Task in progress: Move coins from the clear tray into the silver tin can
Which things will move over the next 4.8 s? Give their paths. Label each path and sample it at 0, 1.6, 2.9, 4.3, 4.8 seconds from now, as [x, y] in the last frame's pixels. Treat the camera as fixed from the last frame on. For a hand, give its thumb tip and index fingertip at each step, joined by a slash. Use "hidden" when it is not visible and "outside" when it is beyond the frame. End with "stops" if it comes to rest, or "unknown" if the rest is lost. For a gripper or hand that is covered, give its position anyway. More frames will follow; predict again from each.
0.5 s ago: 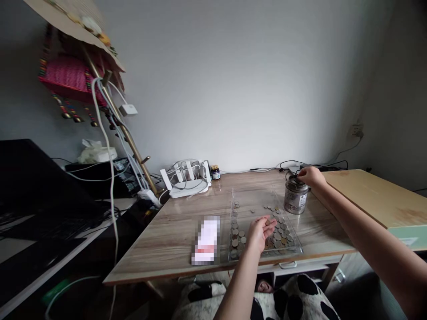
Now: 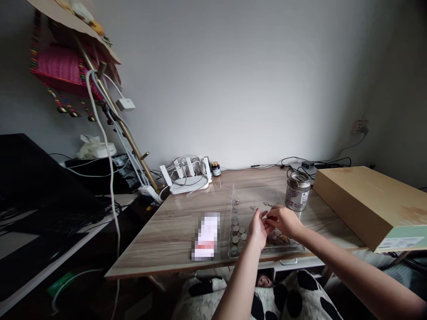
small handful of coins: hidden hidden [256, 227] [266, 226] [269, 224]
silver coin: hidden hidden hidden [269, 220] [299, 174]

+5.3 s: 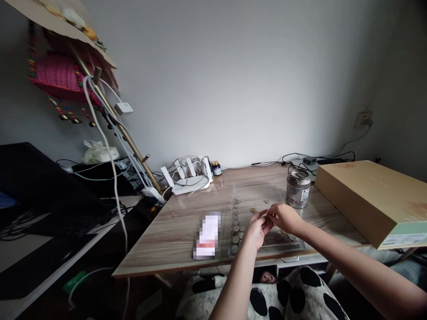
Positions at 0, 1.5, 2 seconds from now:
silver coin: hidden [266, 218] [297, 167]
left hand: [268, 217]/[268, 211] [258, 209]/[266, 211] [257, 210]/[267, 210]
right hand: [270, 212]/[268, 207] [271, 219]/[270, 217] [297, 172]/[295, 172]

